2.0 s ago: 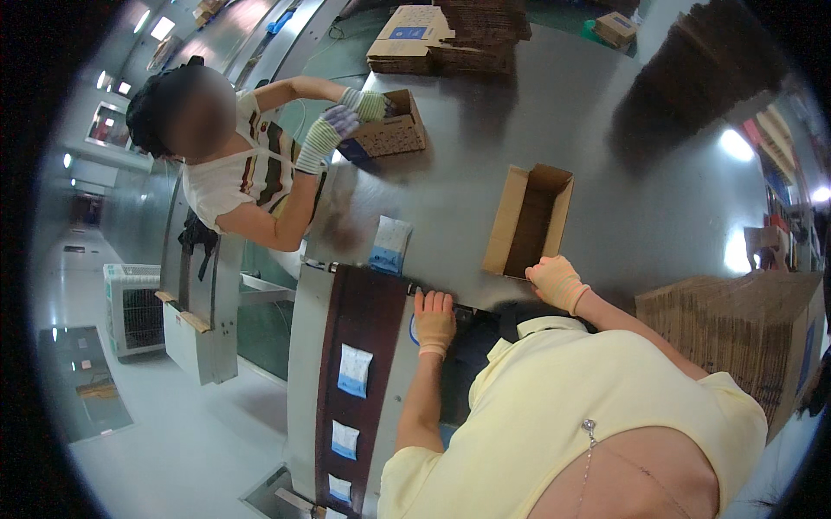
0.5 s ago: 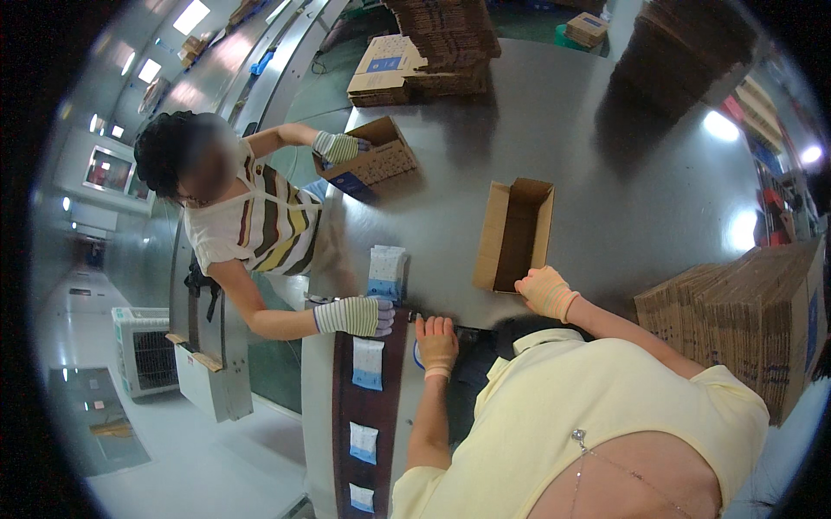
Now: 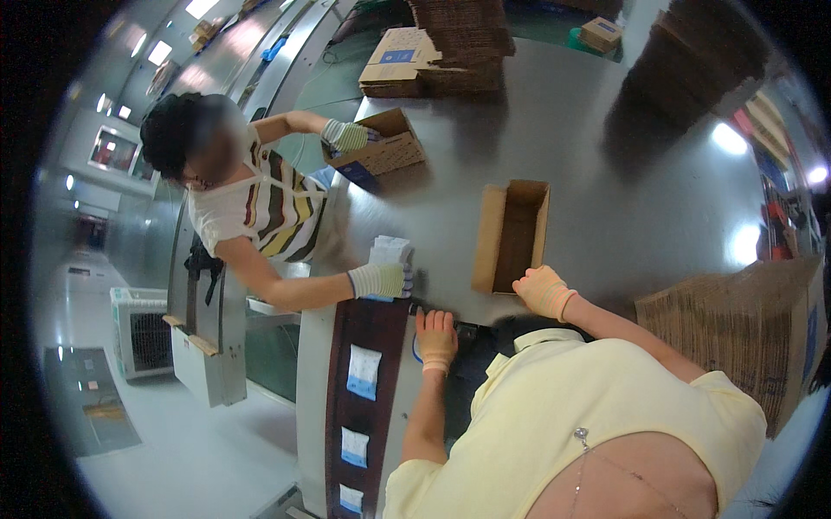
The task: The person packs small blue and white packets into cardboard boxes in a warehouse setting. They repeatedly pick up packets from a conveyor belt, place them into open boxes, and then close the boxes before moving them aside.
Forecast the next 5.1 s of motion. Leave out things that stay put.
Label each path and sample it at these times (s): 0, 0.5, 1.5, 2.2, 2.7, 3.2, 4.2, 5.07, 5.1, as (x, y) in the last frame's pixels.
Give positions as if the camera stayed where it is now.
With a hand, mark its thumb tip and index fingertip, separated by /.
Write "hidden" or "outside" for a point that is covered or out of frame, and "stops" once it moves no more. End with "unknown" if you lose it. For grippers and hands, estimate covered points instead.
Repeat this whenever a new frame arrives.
brown cardboard box with blue label: (513, 237) (514, 237) (506, 243) (502, 241) (503, 241) (500, 239) (522, 231) (517, 221) (519, 224)
bunch of blue and white packets: hidden hidden hidden (355, 444) (348, 396) (382, 276) (516, 215) (505, 279) (509, 280)
left hand: (452, 328)/(449, 314) (453, 325)/(452, 313) (447, 333)/(445, 319) (347, 448)/(336, 440) (351, 405)/(343, 397) (356, 280)/(345, 274) (514, 228)/(510, 201) (531, 254)/(526, 257) (530, 258)/(526, 261)
right hand: (527, 297)/(526, 293) (526, 298)/(527, 290) (516, 307)/(517, 299) (515, 307)/(515, 300) (512, 307)/(512, 301) (510, 304)/(509, 300) (523, 294)/(518, 285) (524, 296)/(524, 294) (523, 296)/(522, 295)

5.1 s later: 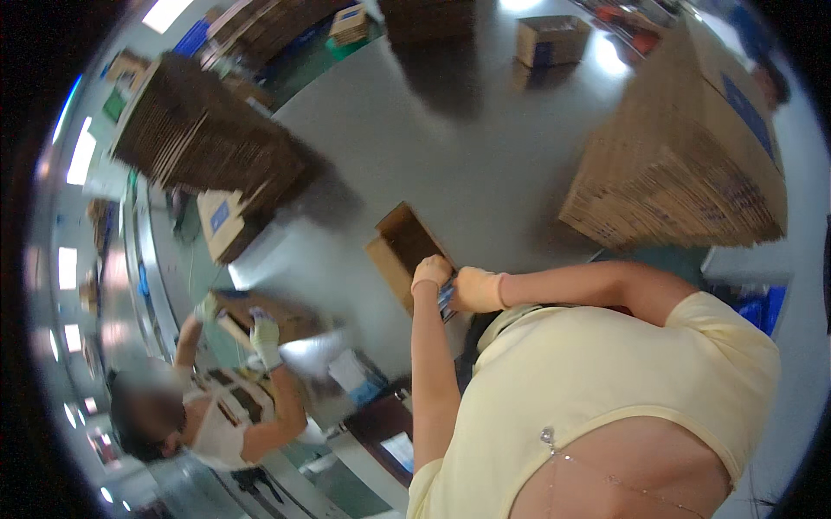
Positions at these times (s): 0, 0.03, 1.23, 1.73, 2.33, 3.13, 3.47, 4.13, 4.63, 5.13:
brown cardboard box with blue label: (408, 256) (411, 257) (421, 254) (424, 250) (429, 246) (434, 244) (425, 251) (423, 250) (421, 247) (408, 245)
bunch of blue and white packets: (444, 298) (448, 296) (445, 281) (444, 288) (449, 275) (450, 277) (443, 282) (436, 282) (432, 280) (427, 278)
bunch of blue and white packets: (356, 376) (356, 376) (365, 279) (434, 252) (431, 252) (431, 252) (431, 252) (431, 252) (431, 252) (452, 214)
bunch of blue and white packets: hidden hidden hidden hidden (354, 377) (350, 385) (364, 349) (367, 241) (414, 221) (397, 215)
left hand: (444, 263)/(444, 266) (446, 266)/(446, 269) (376, 284)/(358, 277) (439, 264)/(404, 228) (424, 304)/(412, 291) (346, 392)/(346, 394) (377, 352)/(362, 345) (387, 258)/(374, 234) (415, 240)/(394, 221) (409, 222)/(402, 218)
right hand: (465, 304)/(464, 301) (464, 304)/(463, 303) (471, 303)/(468, 299) (472, 301)/(464, 299) (473, 289)/(467, 287) (474, 287)/(470, 285) (471, 294)/(467, 292) (460, 300)/(455, 295) (455, 299)/(453, 296) (442, 297)/(446, 296)

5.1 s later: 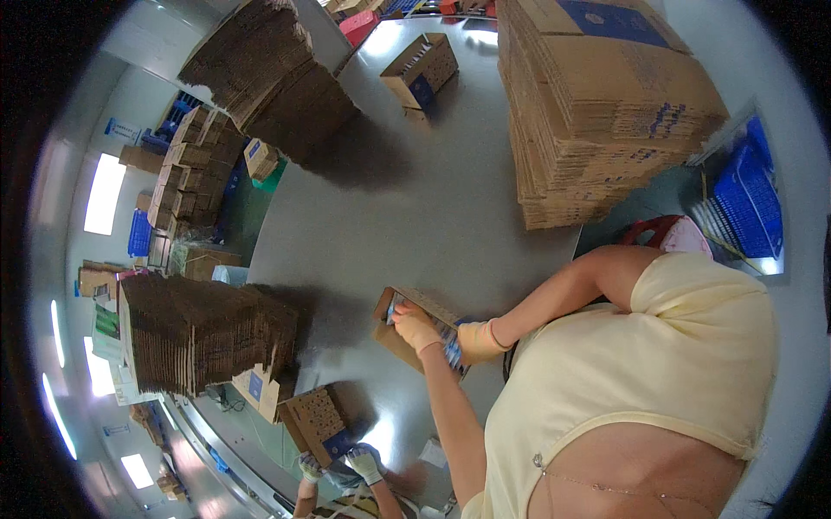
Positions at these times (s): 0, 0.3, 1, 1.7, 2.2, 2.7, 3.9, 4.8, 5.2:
brown cardboard box with blue label: (418, 333) (426, 269) hidden hidden (487, 65) stops
brown cardboard box with blue label: (610, 39) (610, 39) (610, 39) (380, 81) (435, 336) (449, 328) (447, 337) (439, 336) (447, 327)
bunch of blue and white packets: (452, 348) (448, 285) hidden hidden hidden hidden hidden hidden hidden
bunch of blue and white packets: (439, 287) (437, 259) hidden hidden hidden hidden hidden hidden hidden
bunch of blue and white packets: (397, 310) (423, 233) hidden hidden hidden hidden hidden hidden hidden
left hand: (411, 309)/(404, 308) (402, 367)/(388, 362) (475, 120)/(455, 93) (296, 219)/(328, 174) (420, 389)/(419, 369) (422, 351)/(433, 363) (436, 353)/(432, 356) (443, 350)/(418, 359) (514, 416)/(497, 415)
right hand: (473, 356)/(476, 353) (467, 291)/(471, 286) (708, 97)/(727, 67) (513, 179)/(551, 72) (469, 332)/(461, 324) (469, 305)/(454, 307) (508, 340)/(506, 337) stops

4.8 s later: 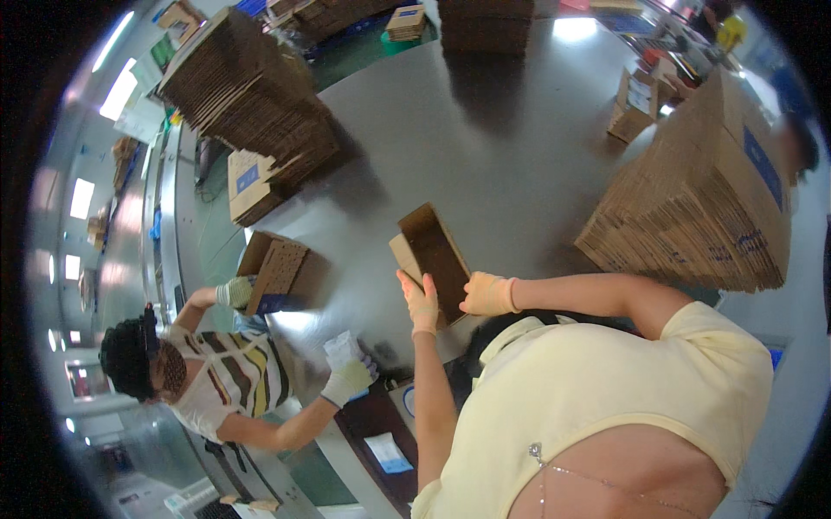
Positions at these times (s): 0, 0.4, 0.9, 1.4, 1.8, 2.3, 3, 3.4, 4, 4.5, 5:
left hand: (425, 279)/(397, 270) (434, 383)/(422, 370) stops

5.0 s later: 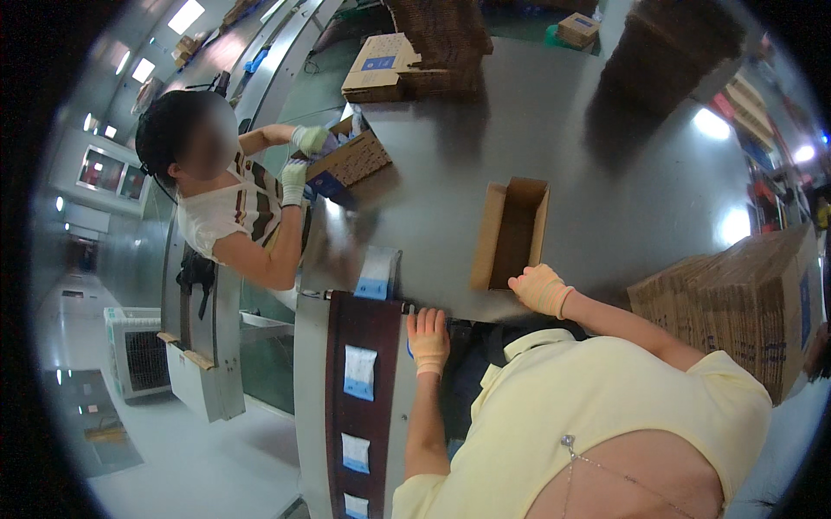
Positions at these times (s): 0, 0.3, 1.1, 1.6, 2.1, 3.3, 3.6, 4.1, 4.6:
brown cardboard box with blue label: (512, 235) (515, 236) (499, 236) (501, 225) (491, 216) (500, 231) (502, 230) (497, 229) (498, 224)
bunch of blue and white packets: (378, 274) (378, 274) (377, 271) (454, 237) (496, 239) (504, 259) (505, 258) (503, 255) (510, 253)
bunch of blue and white packets: hidden hidden hidden hidden (382, 268) (382, 268) (382, 268) (381, 265) (450, 232)
left hand: (444, 329)/(441, 312) (401, 355)/(393, 340) (384, 273)/(377, 267) (449, 247)/(443, 231) (491, 257)/(482, 228) (409, 300)/(405, 287) (351, 405)/(337, 399) (383, 268)/(373, 263) (450, 247)/(443, 230)
right hand: (525, 295)/(522, 288) (527, 295)/(525, 290) (519, 298)/(515, 293) (516, 292)/(510, 284) (483, 284)/(490, 280) (510, 289)/(506, 286) (516, 289)/(510, 284) (512, 289)/(506, 285) (507, 291)/(507, 287)

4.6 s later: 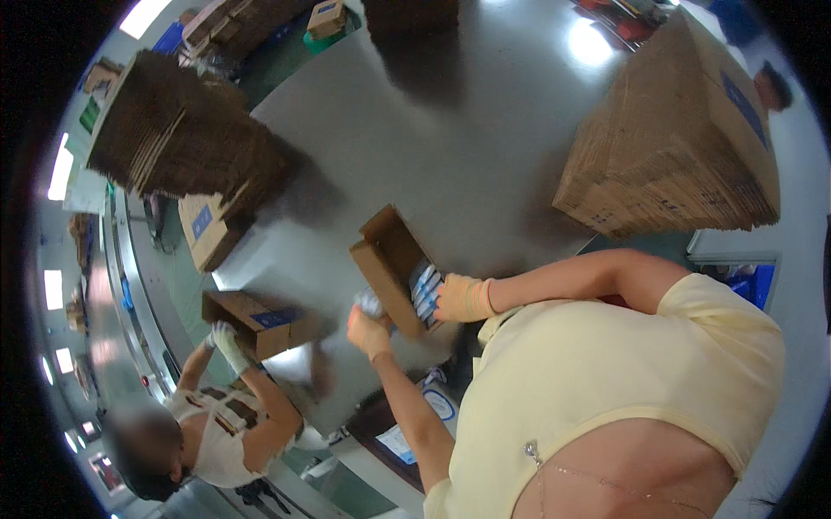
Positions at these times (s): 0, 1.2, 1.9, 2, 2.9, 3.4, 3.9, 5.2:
bunch of blue and white packets: (371, 309) (385, 253) (411, 265) (411, 265) (411, 265) (411, 265) (411, 265) hidden
bunch of blue and white packets: hidden hidden (350, 384) (350, 384) (375, 335) (332, 297) (387, 238) hidden
left hand: (383, 314)/(366, 306) (379, 239)/(369, 237) (396, 360)/(378, 354) (391, 384)/(376, 380) (383, 334)/(366, 330) (348, 292)/(330, 278) (397, 261)/(369, 239) (719, 73)/(680, 47)
right hand: (455, 313)/(452, 309) (442, 317)/(434, 313) (457, 301)/(450, 301) (457, 301)/(450, 301) (460, 305)/(454, 302) (454, 307)/(447, 304) (440, 315)/(438, 309) (745, 147)/(764, 168)

